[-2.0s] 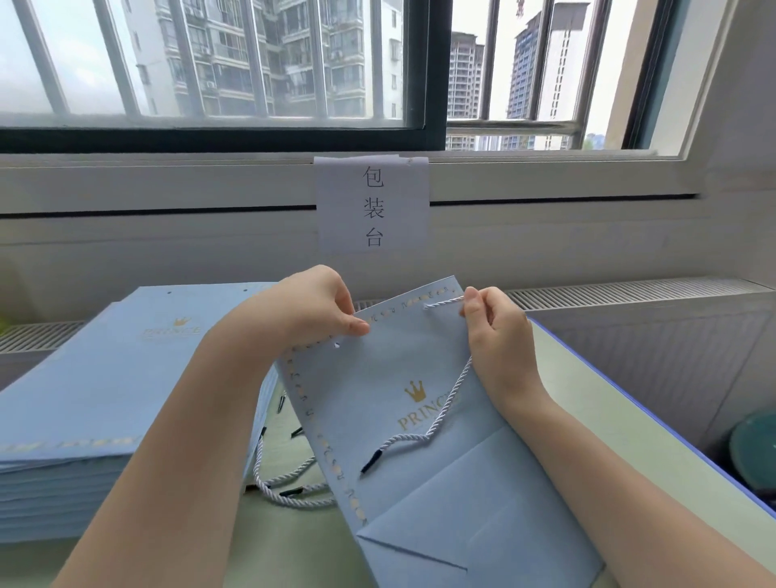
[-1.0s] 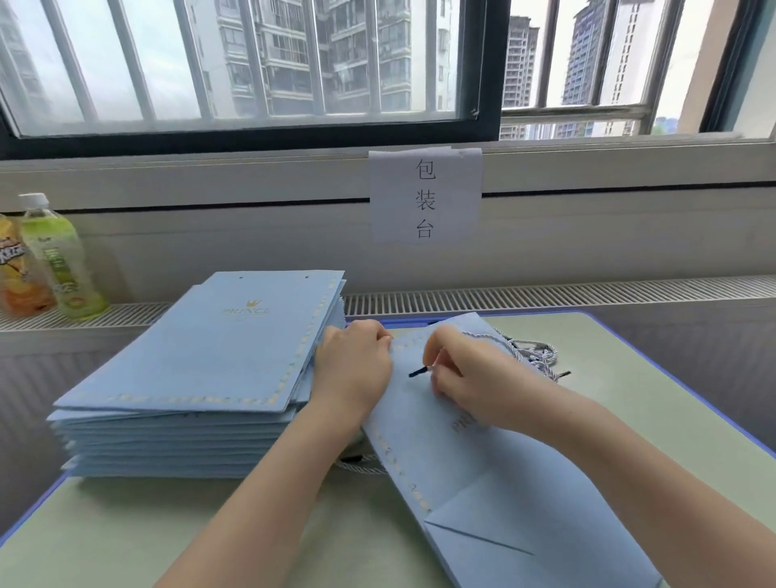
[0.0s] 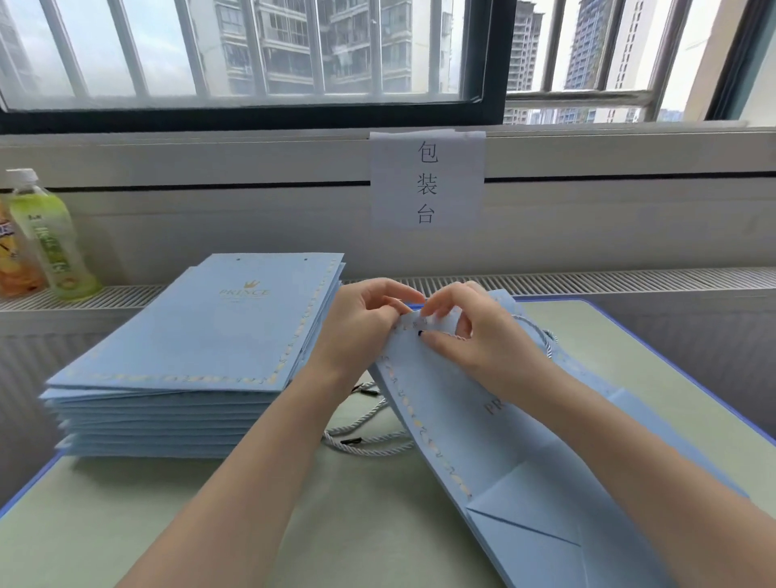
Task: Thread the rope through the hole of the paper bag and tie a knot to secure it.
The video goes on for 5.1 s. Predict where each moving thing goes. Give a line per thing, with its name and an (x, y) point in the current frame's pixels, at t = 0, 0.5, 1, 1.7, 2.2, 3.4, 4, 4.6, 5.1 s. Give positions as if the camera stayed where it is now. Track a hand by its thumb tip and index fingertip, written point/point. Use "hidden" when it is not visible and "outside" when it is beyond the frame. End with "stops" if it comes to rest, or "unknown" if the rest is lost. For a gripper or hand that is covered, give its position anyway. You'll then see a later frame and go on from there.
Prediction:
light blue paper bag: (533, 449) (542, 446) (541, 449) (554, 465) (552, 459) (541, 457) (473, 353) (411, 262) (501, 248)
twisted rope with black tips: (542, 337) (555, 339) (550, 339) (552, 339) (559, 347) (478, 287) (457, 309) (390, 246) hidden
left hand: (390, 312)/(425, 303) (412, 324)/(423, 326) (412, 300)/(418, 312) (396, 313)/(426, 307) (401, 272)/(414, 339) (424, 346)/(411, 334) (344, 255)/(347, 289) (255, 243)/(281, 246) (433, 312)/(432, 264)
right hand: (423, 332)/(422, 319) (426, 335)/(421, 310) (426, 328)/(423, 313) (422, 336)/(420, 312) (427, 328)/(428, 310) (482, 261)/(492, 267) (511, 300)/(471, 292) (539, 301)/(495, 250) (585, 243)/(586, 231)

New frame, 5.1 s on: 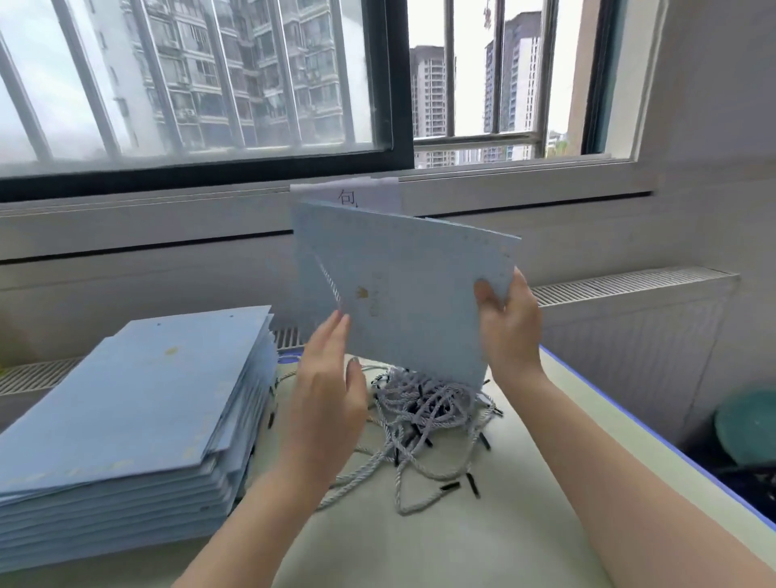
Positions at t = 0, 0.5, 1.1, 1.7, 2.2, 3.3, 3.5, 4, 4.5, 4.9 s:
light blue paper bag: (406, 291) (526, 295) (497, 303) (469, 332) (448, 347) stops
light blue paper bag: (133, 390) (133, 390) (133, 390) (133, 390) (133, 390) (91, 415) (87, 416) (187, 388) (413, 355) (437, 428)
pile of twisted ropes: (422, 410) (414, 394) (364, 398) (310, 473) stops
left hand: (351, 359)/(346, 313) (423, 428)/(412, 399) (394, 419)/(378, 378) (382, 415)/(372, 376) (381, 414)/(373, 378) (238, 382)/(215, 379) (238, 374)/(218, 380) (342, 399)/(324, 404) (311, 383)/(316, 364) (315, 390)/(307, 413)
right hand: (478, 278)/(478, 267) (585, 291)/(599, 283) (572, 313)/(575, 316) (519, 335)/(531, 340) (455, 373)/(464, 342) (328, 397)/(322, 404) (331, 398)/(320, 401) (349, 329)/(326, 353) (495, 304)/(477, 311) (491, 345)/(484, 357)

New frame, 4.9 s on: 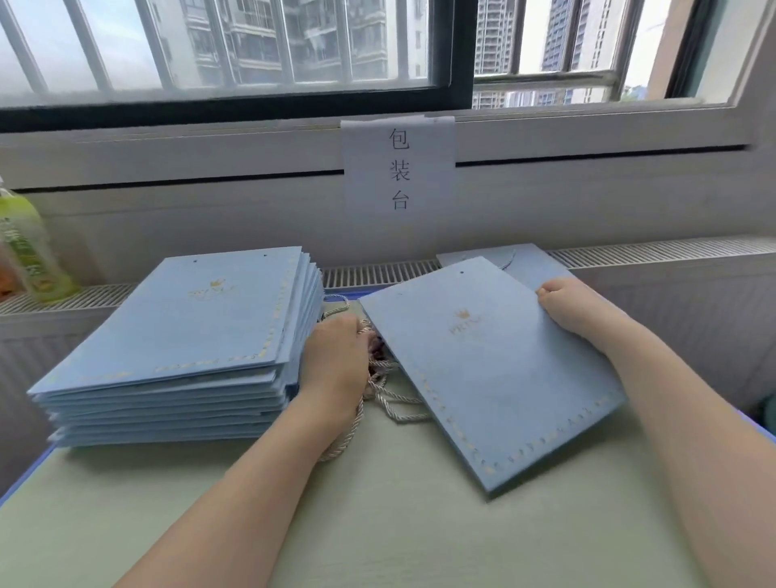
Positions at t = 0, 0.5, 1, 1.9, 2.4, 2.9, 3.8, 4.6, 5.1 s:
light blue paper bag: (497, 358) (515, 395) (515, 395) (515, 395) (515, 395) (515, 395) (515, 395) (530, 418) (530, 434)
twisted rope with black tips: (364, 333) (380, 324) (406, 304) (447, 289) (405, 286) (447, 244) (461, 326) (523, 354) (516, 366)
left hand: (363, 324)/(355, 344) (374, 276)/(386, 286) (427, 313)/(408, 270) (369, 301)/(376, 306) (397, 278)/(403, 277) (415, 319)/(416, 314) (421, 340)/(417, 345) (384, 314)/(388, 311) (427, 349)/(396, 324)
right hand: (543, 297)/(534, 308) (528, 296)/(536, 310) (443, 252)/(422, 284) (542, 257)/(512, 267) (393, 313)/(386, 329) (436, 247)/(409, 246) (471, 311)/(451, 300) (554, 309)/(546, 307) (456, 321)/(445, 323)

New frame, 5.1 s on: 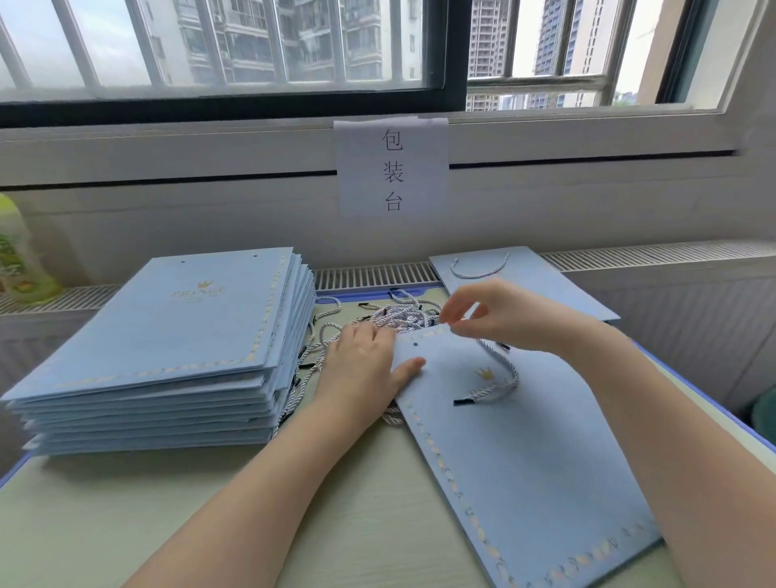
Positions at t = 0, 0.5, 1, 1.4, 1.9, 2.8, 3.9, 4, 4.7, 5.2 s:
twisted rope with black tips: (509, 370) (466, 374) (480, 298) (498, 296) (449, 367) (470, 368) (459, 367) (459, 366) (528, 322) (411, 336)
left hand: (420, 352)/(389, 328) (408, 346)/(383, 312) (378, 323)/(386, 315) (382, 321)/(392, 322) (381, 310)/(394, 314) (383, 289)/(402, 323) (385, 295)/(389, 335) (381, 292)/(381, 338) (388, 296)/(398, 334) (391, 308)/(386, 332)
right hand: (449, 325)/(438, 326) (425, 339)/(426, 342) (412, 325)/(414, 332) (399, 341)/(394, 328) (402, 325)/(390, 311) (391, 328)/(392, 308) (398, 331)/(388, 311) (395, 330)/(385, 305) (400, 322)/(387, 304) (407, 338)/(412, 332)

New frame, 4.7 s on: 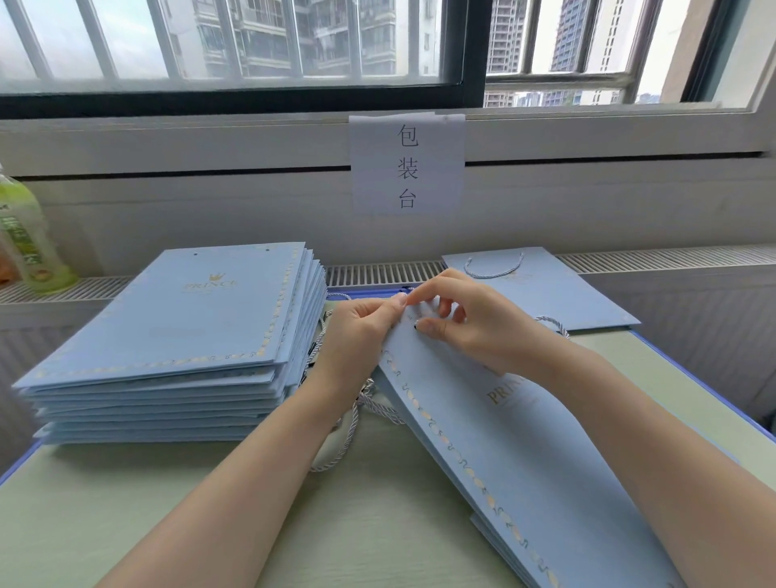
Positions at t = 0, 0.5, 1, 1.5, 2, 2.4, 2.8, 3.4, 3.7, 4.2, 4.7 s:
light blue paper bag: (540, 449) (553, 445) (535, 437) (542, 445) (541, 443) (541, 448) (543, 465) (539, 458) (533, 453) (520, 462) (509, 462)
twisted rope with black tips: (548, 324) (425, 335) (470, 270) (484, 300) (486, 389) (495, 395) (489, 427) (482, 430) (470, 413) (464, 421) (459, 424)
left hand: (403, 294)/(412, 333) (405, 306)/(399, 331) (384, 324)/(373, 342) (404, 349)/(427, 342) (429, 359)/(444, 362) (424, 354)/(427, 321) (427, 348)/(401, 339) (414, 349)/(401, 352) (399, 341)/(397, 349) (385, 358)/(406, 352) (403, 350)/(421, 337)
right hand: (414, 321)/(402, 302) (420, 337)/(426, 330) (471, 253)/(464, 255) (501, 288)/(469, 279) (471, 305)/(460, 310) (494, 323)/(474, 336) (441, 369)/(452, 357) (435, 354)/(437, 354) (455, 315)/(445, 313) (431, 337)/(424, 340) (409, 340)/(412, 339)

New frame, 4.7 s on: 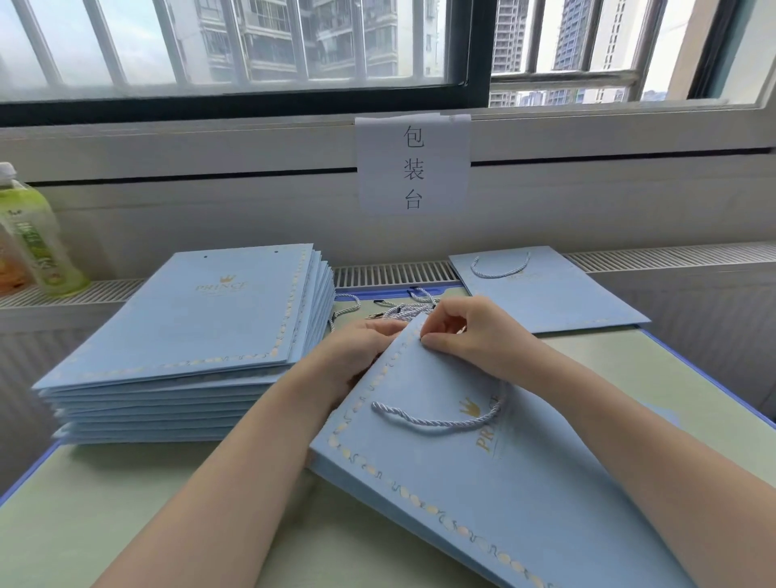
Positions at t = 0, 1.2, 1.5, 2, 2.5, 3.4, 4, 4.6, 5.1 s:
light blue paper bag: (521, 461) (538, 442) (495, 373) (437, 277) (426, 227) (473, 281) (516, 341) (504, 379) (504, 379)
twisted rope with black tips: (470, 423) (472, 363) (481, 307) (420, 263) hidden hidden hidden hidden hidden
twisted rope with black tips: hidden hidden hidden hidden hidden hidden (404, 345) (412, 297) (415, 305)
left hand: (413, 350)/(431, 337) (432, 331)/(426, 343) (380, 285)/(379, 297) (327, 273)/(320, 266) (304, 250)/(324, 244) (435, 305)/(436, 297) (424, 353)/(417, 343) (399, 301)/(414, 283) (413, 304)/(413, 302)
right hand: (419, 340)/(422, 339) (471, 269)/(464, 265) (477, 267)/(467, 259) (442, 353)/(421, 276) (523, 229)/(535, 220) (533, 260)/(554, 298) (583, 281)/(598, 295) (469, 301)/(470, 305) (439, 284)/(430, 311)

